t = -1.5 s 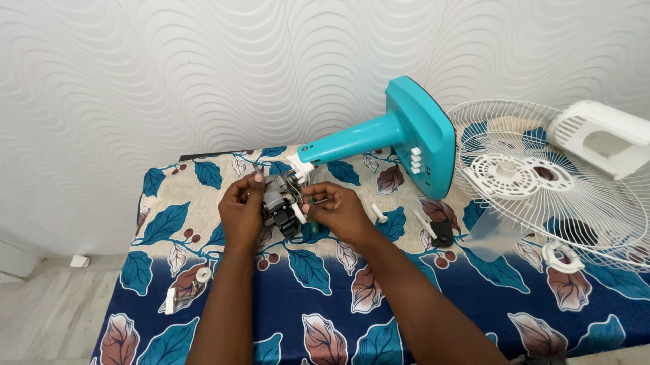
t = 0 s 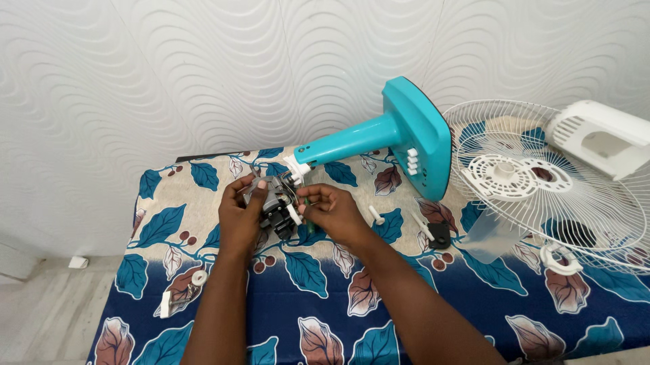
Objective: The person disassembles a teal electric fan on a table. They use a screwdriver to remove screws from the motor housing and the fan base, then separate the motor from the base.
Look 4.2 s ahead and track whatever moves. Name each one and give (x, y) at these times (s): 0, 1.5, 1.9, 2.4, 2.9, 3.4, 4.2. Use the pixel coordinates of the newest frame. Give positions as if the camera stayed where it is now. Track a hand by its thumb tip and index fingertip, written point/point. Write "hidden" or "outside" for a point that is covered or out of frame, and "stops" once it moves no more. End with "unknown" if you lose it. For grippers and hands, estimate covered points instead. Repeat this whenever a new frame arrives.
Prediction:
green screwdriver: (309, 225) (302, 194) (315, 189) (324, 190) stops
left hand: (263, 186)/(255, 180) (292, 225)/(272, 188) (295, 224)/(275, 188) (298, 222)/(278, 195) stops
right hand: (300, 211)/(297, 193) (309, 208)/(304, 190) (317, 192)/(319, 184) (328, 178)/(329, 183) (323, 181)/(326, 185) (325, 177)/(326, 190) (322, 184)/(333, 165)

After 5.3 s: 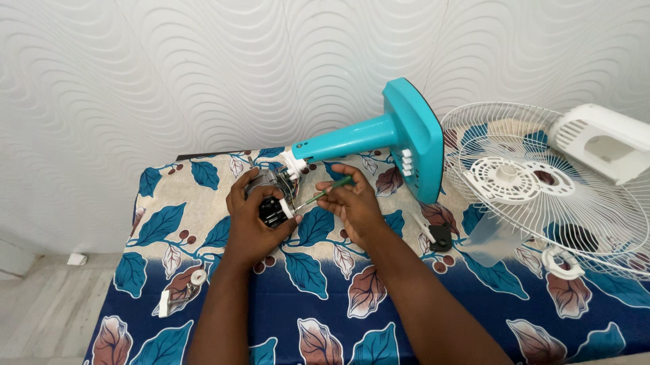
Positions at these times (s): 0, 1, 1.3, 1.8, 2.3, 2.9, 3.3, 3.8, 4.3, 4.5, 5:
left hand: (298, 222)/(279, 196) (298, 223)/(280, 196) (299, 222)/(280, 198) (298, 223)/(279, 197) (299, 223)/(280, 197) (299, 224)/(280, 197) (299, 224)/(280, 198) (301, 218)/(293, 199) (306, 214)/(304, 204) (306, 215)/(301, 204) (304, 208)/(298, 199)
right hand: (331, 185)/(336, 167) (300, 208)/(304, 193) (299, 211)/(301, 191) (299, 212)/(300, 189) (299, 213)/(299, 192) (300, 213)/(298, 191) (302, 211)/(299, 191) (304, 208)/(303, 190) (306, 203)/(309, 188) (307, 202)/(310, 187) (314, 194)/(315, 180)

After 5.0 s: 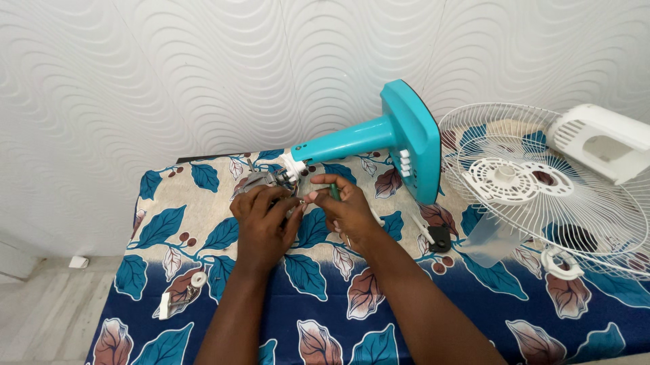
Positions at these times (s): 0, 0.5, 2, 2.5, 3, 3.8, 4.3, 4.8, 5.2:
green screwdriver: (335, 193) (322, 204) (326, 207) (319, 216) (319, 220) (319, 218) (320, 219) (321, 216) hidden
curved metal link arm: hidden hidden (295, 201) (278, 228) (275, 237) (275, 233) (275, 236) (280, 238) (293, 220)
left hand: (303, 209)/(297, 201) (297, 206)/(291, 198) (282, 197)/(274, 191) (261, 233)/(254, 230) (258, 244)/(250, 239) (197, 284)/(187, 292) (220, 275)/(205, 272) (258, 244)/(258, 245) (265, 237)/(267, 242)
right hand: (313, 196)/(314, 181) (301, 208)/(297, 196) (305, 203)/(303, 201) (291, 224)/(295, 220) (289, 232)/(298, 231) (291, 228)/(299, 229) (290, 229)/(298, 229) (292, 221)/(298, 223) (316, 190)/(309, 209)

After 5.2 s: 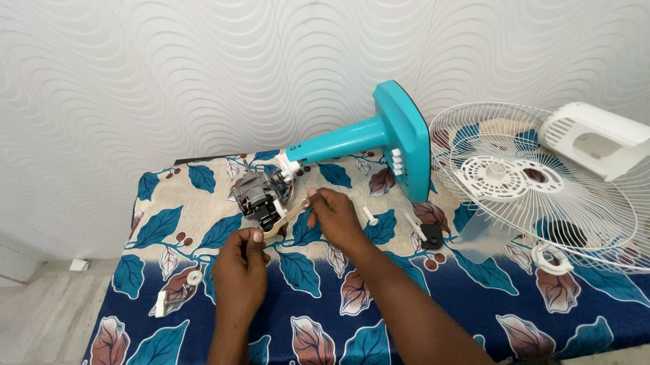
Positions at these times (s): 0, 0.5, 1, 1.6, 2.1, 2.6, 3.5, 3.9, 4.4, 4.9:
green screwdriver: hidden hidden hidden hidden hidden hidden (318, 197) (309, 213) (308, 206) (299, 226)
curved metal link arm: (285, 218) (374, 214) (402, 237) stops
left hand: (258, 234)/(260, 239) (341, 207)/(343, 205) (384, 219)/(375, 218) (341, 178)/(336, 178) (243, 179)/(241, 180) (246, 181)/(246, 182) (254, 183)/(248, 185) stops
right hand: (308, 188)/(302, 206) (287, 226)/(288, 209) (294, 221)/(301, 221) (301, 222)/(305, 207) (286, 208)/(285, 201) (277, 213)/(287, 212) (310, 200)/(302, 204) (308, 193)/(300, 205) (294, 206)/(301, 207) (283, 226)/(294, 219)

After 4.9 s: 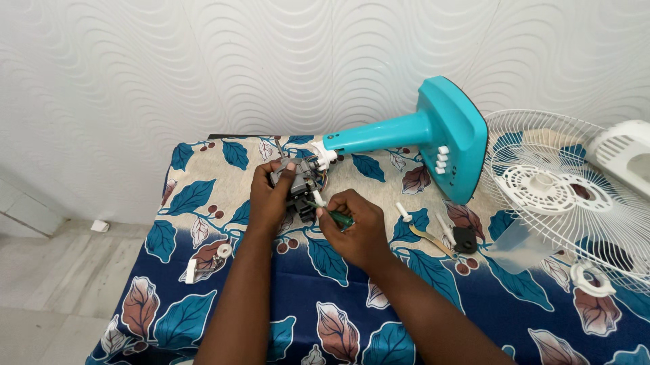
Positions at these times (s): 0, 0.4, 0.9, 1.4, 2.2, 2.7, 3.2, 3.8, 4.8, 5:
green screwdriver: (334, 215) (325, 211) (330, 213) (329, 212) (314, 203) (316, 204) (319, 215) (326, 209) (318, 199) (321, 199)
right hand: (319, 212)/(330, 208) (312, 211)/(324, 206) (323, 213)/(334, 210) (320, 213)/(331, 208) (313, 217)/(331, 229) (312, 218)/(327, 225) (311, 219)/(326, 230) (328, 197)/(321, 214) (317, 208)/(334, 218) (319, 208)/(329, 224)

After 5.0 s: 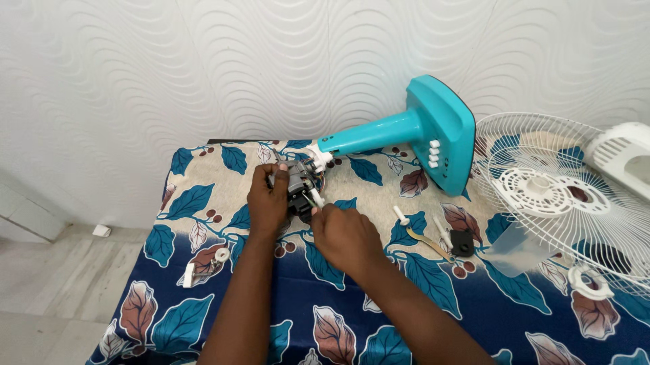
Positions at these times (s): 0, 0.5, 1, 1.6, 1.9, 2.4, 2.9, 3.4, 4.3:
green screwdriver: (318, 202) (303, 208) (301, 210) (301, 208) (319, 203) (330, 188) (359, 182) (360, 172) (340, 183)
left hand: (284, 167)/(279, 170) (283, 166)/(280, 172) (286, 166)/(281, 173) (284, 166)/(278, 170) (283, 166)/(278, 172) (281, 164)/(277, 170) (285, 182)/(281, 163) (316, 195)/(271, 150) (307, 188)/(268, 147)
right hand: (315, 211)/(326, 227) (306, 211)/(310, 237) (304, 222)/(317, 231) (305, 220)/(319, 226) (307, 213)/(326, 213) (304, 220)/(323, 198) (320, 197)/(344, 188) (335, 191)/(347, 176) (338, 187)/(336, 187)

